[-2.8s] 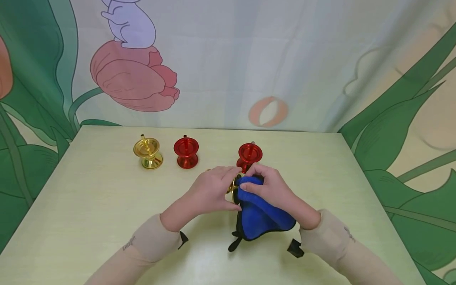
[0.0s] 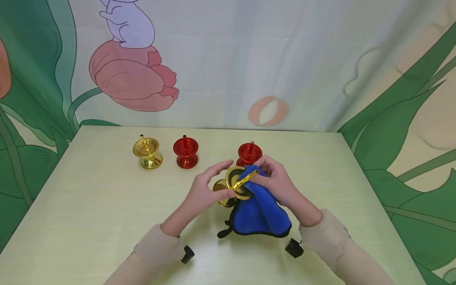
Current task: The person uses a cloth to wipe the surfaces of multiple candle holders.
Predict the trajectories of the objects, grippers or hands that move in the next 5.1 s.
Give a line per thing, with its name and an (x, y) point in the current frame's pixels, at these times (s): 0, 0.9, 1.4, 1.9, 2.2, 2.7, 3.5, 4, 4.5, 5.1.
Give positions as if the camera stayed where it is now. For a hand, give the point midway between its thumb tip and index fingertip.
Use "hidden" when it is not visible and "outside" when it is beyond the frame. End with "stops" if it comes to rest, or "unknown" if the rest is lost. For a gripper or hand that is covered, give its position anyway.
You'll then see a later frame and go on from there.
blue cloth with black trim: (260, 207) (256, 205) (258, 206) (254, 205) (256, 206) (262, 198) (258, 185) (253, 197) (253, 200) (256, 204)
gold candle holder: (233, 187) (232, 180) (230, 184) (234, 179) (232, 181) (231, 193) (219, 174) (226, 173) (227, 176) (231, 184)
left hand: (236, 175) (236, 171) (240, 178) (237, 173) (239, 176) (236, 179) (219, 160) (227, 159) (228, 164) (232, 168)
right hand: (249, 171) (250, 168) (247, 172) (250, 167) (247, 169) (249, 168) (260, 161) (246, 170) stops

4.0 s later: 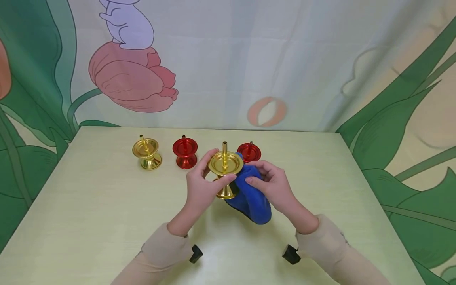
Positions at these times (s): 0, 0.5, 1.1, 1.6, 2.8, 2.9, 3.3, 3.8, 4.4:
blue cloth with black trim: (252, 196) (251, 200) (255, 203) (253, 202) (254, 201) (254, 201) (254, 205) (254, 199) (261, 207)
gold candle holder: (225, 173) (226, 176) (230, 183) (228, 182) (233, 177) (233, 177) (232, 185) (233, 176) (234, 190)
left hand: (226, 159) (227, 164) (231, 167) (225, 166) (229, 161) (229, 162) (232, 166) (232, 164) (238, 177)

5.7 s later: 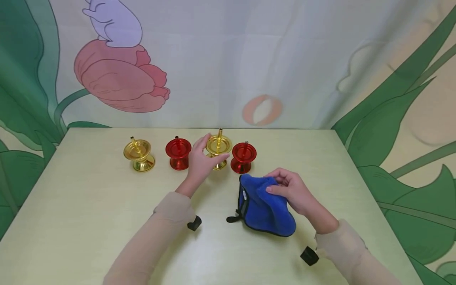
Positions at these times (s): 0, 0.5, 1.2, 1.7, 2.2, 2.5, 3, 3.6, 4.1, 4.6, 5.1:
blue cloth with black trim: (265, 207) (265, 209) (267, 211) (273, 211) (278, 210) (280, 210) (280, 209) (285, 193) (279, 188) (273, 194) (271, 195)
red candle holder: (243, 158) (243, 158) (243, 158) (243, 158) (243, 158) (246, 157) (247, 164) (245, 180) (253, 188) (248, 189) (244, 188)
left hand: (220, 143) (217, 144) (216, 146) (221, 141) (245, 149) (243, 149) (245, 155) (245, 169) (253, 174) stops
right hand: (263, 180) (264, 183) (266, 185) (271, 183) (278, 183) (280, 183) (281, 181) (286, 166) (268, 161) (262, 167) (270, 166)

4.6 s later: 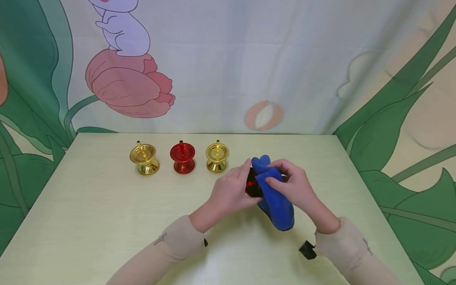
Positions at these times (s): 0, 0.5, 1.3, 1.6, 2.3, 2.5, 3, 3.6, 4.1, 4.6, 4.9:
blue cloth with black trim: (275, 196) (272, 197) (273, 199) (275, 193) (262, 175) (258, 171) (266, 202) (267, 206) (267, 206) (266, 204) (266, 208)
red candle holder: (252, 185) (247, 184) (246, 185) (243, 183) (241, 181) (240, 180) (244, 185) (239, 189) (240, 187) (241, 184) (237, 188)
left hand: (254, 176) (255, 179) (253, 182) (250, 180) (250, 177) (248, 175) (250, 180) (250, 183) stops
right hand: (264, 170) (271, 168) (271, 173) (274, 163) (252, 177) (250, 180) (250, 179) (249, 185) (250, 183) (249, 179) (247, 183)

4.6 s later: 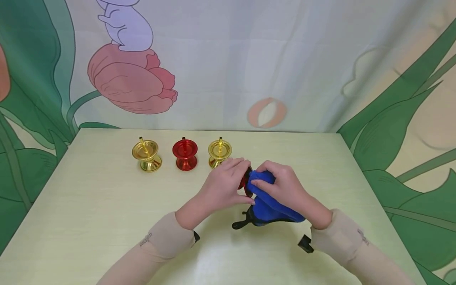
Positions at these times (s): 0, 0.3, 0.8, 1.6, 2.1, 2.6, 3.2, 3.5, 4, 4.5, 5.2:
blue cloth with black trim: (269, 203) (269, 207) (268, 203) (267, 202) (273, 195) (263, 206) (268, 210) (268, 214) (266, 211) (267, 213) (267, 209)
red candle holder: (244, 182) (240, 187) (240, 185) (237, 186) (235, 181) (238, 181) (238, 189) (236, 191) (238, 185) (237, 187) (240, 184)
left hand: (250, 182) (249, 182) (248, 182) (244, 184) (241, 176) (245, 177) (246, 180) (244, 181) (239, 175) (244, 182) (244, 176)
right hand: (252, 177) (250, 182) (250, 177) (251, 172) (265, 161) (253, 171) (254, 173) (254, 176) (256, 171) (256, 174) (258, 171)

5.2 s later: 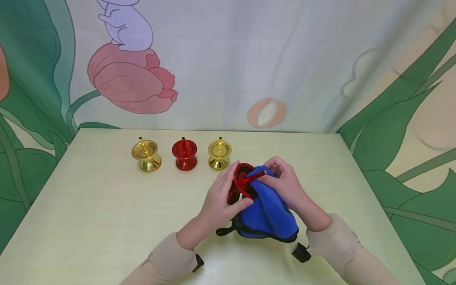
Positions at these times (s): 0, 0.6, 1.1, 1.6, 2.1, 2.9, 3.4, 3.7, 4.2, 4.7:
blue cloth with black trim: (267, 209) (268, 217) (268, 215) (269, 216) (268, 212) (260, 192) (258, 192) (258, 190) (255, 207) (261, 204)
red candle holder: (240, 184) (237, 195) (238, 189) (235, 191) (238, 186) (233, 188) (224, 179) (227, 177) (233, 181) (237, 185)
left hand: (244, 176) (247, 179) (244, 180) (245, 183) (242, 178) (235, 173) (223, 163) (226, 161) (231, 165) (234, 165)
right hand: (258, 171) (253, 177) (255, 173) (253, 177) (256, 172) (262, 168) (264, 169) (262, 170) (249, 173) (252, 172)

